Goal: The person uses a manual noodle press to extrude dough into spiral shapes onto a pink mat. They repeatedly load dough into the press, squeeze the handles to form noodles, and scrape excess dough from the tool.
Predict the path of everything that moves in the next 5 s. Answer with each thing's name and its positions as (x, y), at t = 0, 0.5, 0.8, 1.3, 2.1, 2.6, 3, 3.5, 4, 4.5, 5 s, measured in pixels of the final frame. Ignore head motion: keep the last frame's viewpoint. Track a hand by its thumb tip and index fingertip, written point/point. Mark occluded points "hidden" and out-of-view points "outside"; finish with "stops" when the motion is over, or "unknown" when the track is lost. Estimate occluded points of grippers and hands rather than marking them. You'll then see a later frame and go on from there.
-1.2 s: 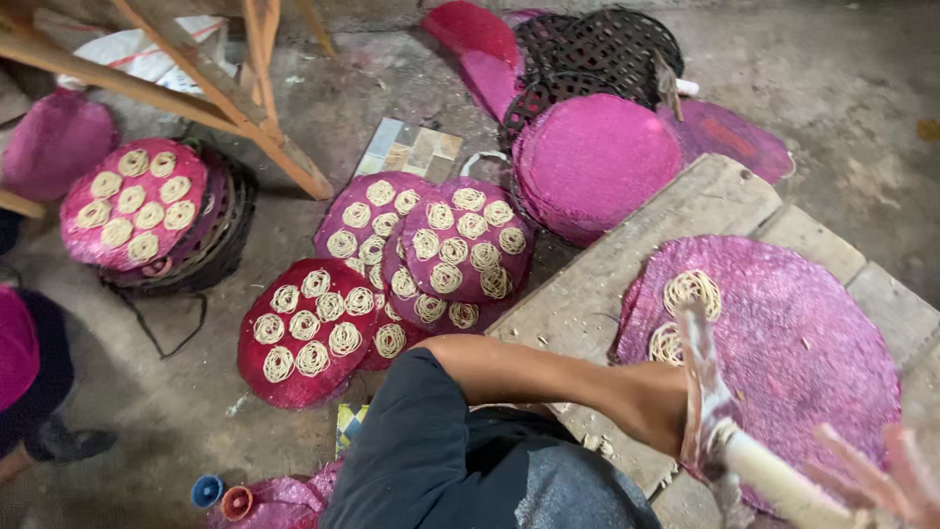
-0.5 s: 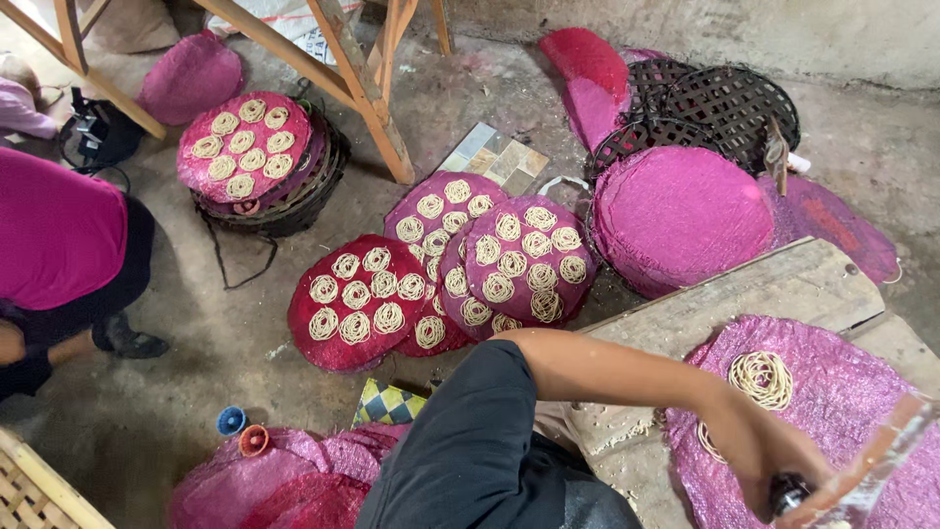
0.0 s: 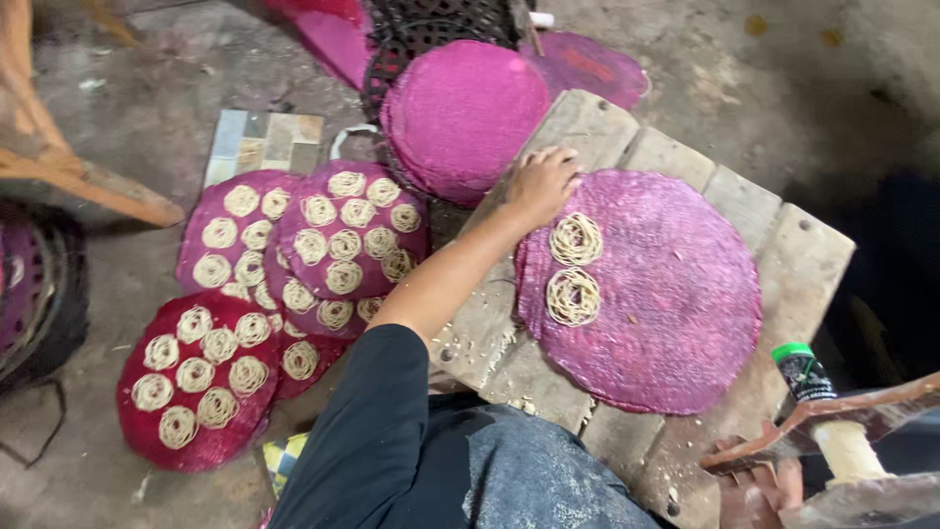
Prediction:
wooden-handled noodle press: (834, 433) (842, 391) (808, 256) (798, 263) (798, 263) (798, 263) (800, 253) (819, 264) (650, 349) (635, 314) (636, 302)
round pink woven mat: (640, 289) (633, 298) (616, 291) (577, 297) (566, 303) (567, 306) (614, 301) (622, 294) stops
left hand: (585, 183)/(587, 164) (595, 197)/(587, 186) (559, 204)/(551, 196) (477, 255)/(474, 252) (487, 232)/(488, 211) (480, 245)/(482, 227) (518, 351)/(496, 320) (580, 277)/(581, 240) (568, 223)/(587, 229) (548, 199)/(557, 208) (550, 185)/(562, 199)
right hand: (778, 475)/(774, 432) (757, 431)/(810, 416) (775, 315)/(859, 284) (714, 356)/(736, 346) (663, 384)/(674, 385) (679, 365)/(702, 359) (748, 260)/(803, 221) (784, 342)/(786, 302) (730, 393)/(683, 399) (679, 345)/(675, 381) (680, 339)/(683, 349)

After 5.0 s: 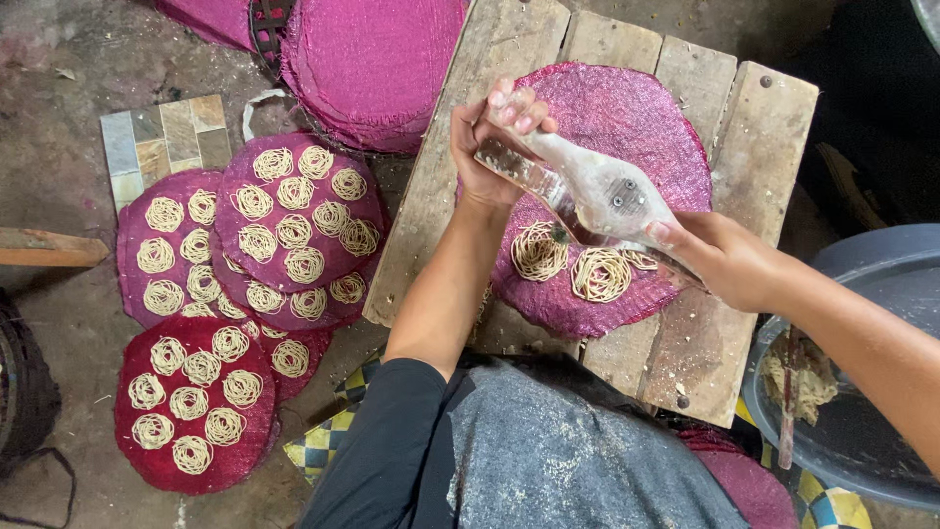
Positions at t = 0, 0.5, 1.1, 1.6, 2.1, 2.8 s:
wooden-handled noodle press: (602, 203) (606, 197) (571, 153) (548, 124) (553, 118) (614, 107)
left hand: (480, 96)/(496, 109) (508, 190)/(520, 183) (400, 47)/(458, 62) (386, 42)/(441, 54) (401, 42)/(455, 40) (485, 213)/(490, 205)
right hand: (654, 229)/(660, 236) (660, 234)/(655, 212) (640, 175)/(646, 186) (598, 144)/(611, 174) (606, 137)/(616, 152) (667, 149)/(650, 149)

